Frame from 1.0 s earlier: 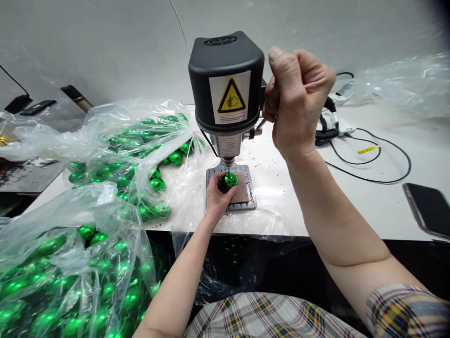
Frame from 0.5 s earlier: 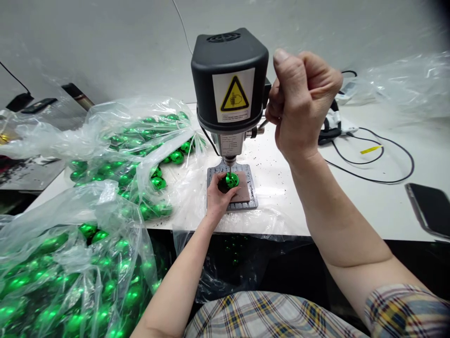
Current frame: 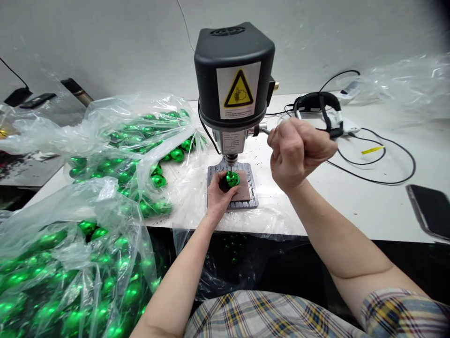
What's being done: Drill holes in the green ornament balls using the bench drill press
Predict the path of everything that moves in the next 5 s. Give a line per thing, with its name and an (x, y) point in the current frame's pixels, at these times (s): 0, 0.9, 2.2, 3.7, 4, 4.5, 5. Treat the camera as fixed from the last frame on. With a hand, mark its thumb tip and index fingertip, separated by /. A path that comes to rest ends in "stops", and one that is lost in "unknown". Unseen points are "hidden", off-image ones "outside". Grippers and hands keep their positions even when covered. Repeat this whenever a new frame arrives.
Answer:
drill press feed lever: (269, 133) (268, 122) (271, 119) (270, 125) (267, 134) (269, 129) (265, 118)
green ornament ball: (232, 179) (247, 250) hidden hidden hidden hidden hidden
green ornament ball: hidden hidden (205, 178) (230, 180) (230, 180) (230, 181) (235, 252)
left hand: (240, 186)/(227, 174) (245, 255)/(246, 246) (204, 175)/(202, 174) (239, 185)/(226, 172) (238, 185)/(226, 172) (238, 184)/(226, 173) (243, 270)/(247, 251)
right hand: (280, 131)/(292, 161) (285, 36)/(290, 98) (284, 45)/(291, 106) (281, 103)/(287, 145) (269, 146)/(289, 169) (279, 114)/(289, 150) (276, 32)/(289, 94)

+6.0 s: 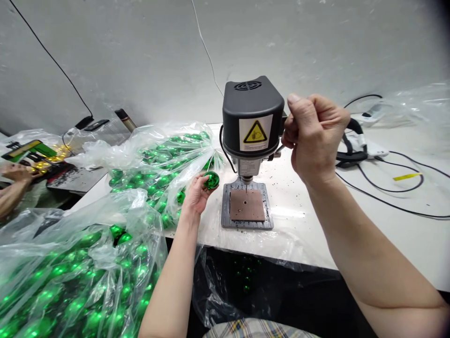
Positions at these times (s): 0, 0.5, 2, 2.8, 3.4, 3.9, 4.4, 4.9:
drill press feed lever: (281, 148) (283, 148) (285, 144) (284, 155) (281, 164) (281, 146) stops
green ornament ball: (211, 180) (229, 193) (244, 196) (247, 197) (246, 196) (243, 220) hidden hidden
green ornament ball: hidden hidden hidden hidden hidden hidden (209, 162) (219, 172)
left hand: (209, 176)/(208, 175) (228, 192)/(221, 188) (247, 199)/(239, 190) (251, 204)/(242, 190) (251, 204)/(242, 190) (252, 231)/(244, 216) (215, 170)/(214, 168) unknown
right hand: (288, 97)/(303, 133) (292, 96)/(304, 133) (290, 74)/(301, 116) (297, 134)/(298, 172) (279, 183)/(299, 201) (284, 84)/(297, 123) (287, 93)/(295, 127) (287, 94)/(294, 130)

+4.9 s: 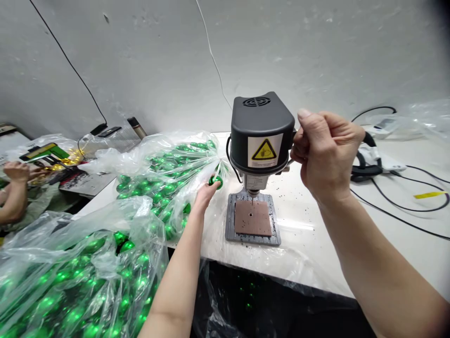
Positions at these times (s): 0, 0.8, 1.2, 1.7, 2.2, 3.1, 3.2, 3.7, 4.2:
drill press feed lever: (290, 161) (296, 164) (295, 163) (296, 165) (294, 166) (297, 165) (297, 166) (294, 174) (292, 180)
green ornament ball: (225, 182) (245, 202) (250, 207) (251, 208) (248, 208) (253, 209) stops
right hand: (299, 112)/(305, 147) (306, 107)/(312, 148) (304, 109)/(311, 148) (306, 112)/(314, 151) (304, 118)/(313, 154) (308, 110)/(315, 151) (308, 114)/(315, 154) (307, 167)/(313, 199) (290, 199)/(313, 220)

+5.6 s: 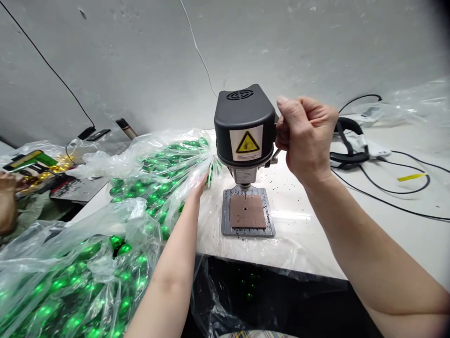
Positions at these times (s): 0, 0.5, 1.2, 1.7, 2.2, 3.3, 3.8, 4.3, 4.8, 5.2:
drill press feed lever: (278, 152) (281, 155) (281, 155) (278, 162) (278, 169) (276, 156) (274, 152) (276, 152) stops
green ornament ball: hidden (232, 200) (243, 201) (247, 203) (248, 203) hidden hidden hidden hidden hidden
green ornament ball: hidden hidden hidden hidden hidden hidden hidden hidden (227, 201) (237, 201)
right hand: (276, 95)/(290, 135) (283, 94)/(295, 133) (283, 95)/(298, 133) (285, 127)/(294, 166) (280, 181)/(302, 202) (273, 95)/(289, 130) (274, 100)/(286, 133) (276, 98)/(289, 134) (278, 91)/(292, 131) (281, 87)/(295, 130)

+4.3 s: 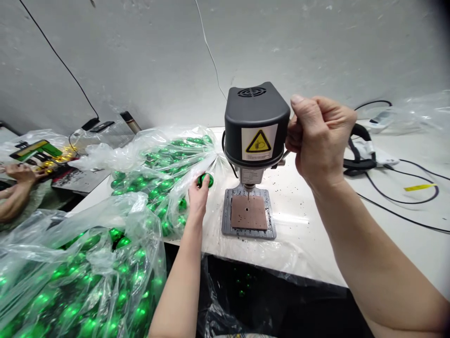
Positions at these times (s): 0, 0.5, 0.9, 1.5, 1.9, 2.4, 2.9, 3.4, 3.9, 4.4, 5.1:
drill press feed lever: (287, 153) (288, 156) (290, 154) (290, 155) (290, 160) (287, 165) (287, 165) (286, 167) (285, 173) (286, 155) (284, 156)
green ornament ball: hidden (229, 201) (239, 201) (248, 205) (249, 204) (249, 204) (249, 205) (249, 205) (248, 205) (264, 283) hidden
green ornament ball: (183, 204) (183, 204) (183, 204) (183, 204) (183, 204) (183, 204) (183, 204) (183, 204) (183, 204) (183, 204) (201, 198)
right hand: (292, 96)/(302, 135) (295, 88)/(305, 132) (300, 84)/(308, 131) (299, 86)/(308, 131) (310, 104)/(303, 153) (321, 130)/(310, 175) (320, 134)/(310, 178) (312, 165)/(308, 196) (294, 194)/(303, 211) (294, 91)/(299, 127) (295, 101)/(297, 131)

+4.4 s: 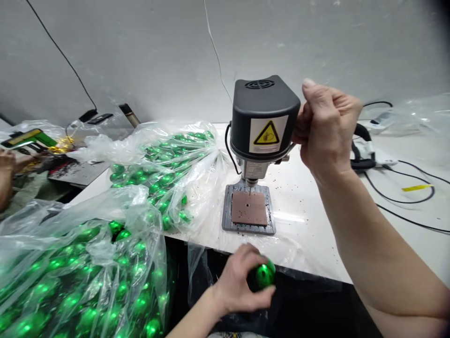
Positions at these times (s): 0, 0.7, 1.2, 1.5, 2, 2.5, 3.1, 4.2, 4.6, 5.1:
drill press feed lever: (291, 147) (290, 149) (291, 148) (291, 147) (292, 147) (292, 147) (292, 149) (290, 162) (291, 151) (292, 149)
green ornament ball: (183, 200) (202, 192) (216, 187) (221, 190) (239, 194) (248, 198) (249, 199) (250, 200) (252, 261) hidden
left hand: (265, 276)/(264, 256) (188, 192)/(190, 191) (204, 180)/(212, 184) (218, 186)/(218, 184) (239, 196)/(234, 183) (251, 205)/(245, 191) (253, 205)/(245, 193) (253, 204)/(245, 193) (259, 260)/(254, 245) (220, 195)/(222, 189)
right hand: (304, 81)/(306, 119) (304, 91)/(305, 123) (304, 89)/(305, 123) (304, 89)/(307, 123) (313, 73)/(310, 122) (311, 78)/(315, 121) (320, 80)/(312, 132) (309, 161)/(308, 190) (312, 83)/(311, 125) (313, 90)/(305, 130)

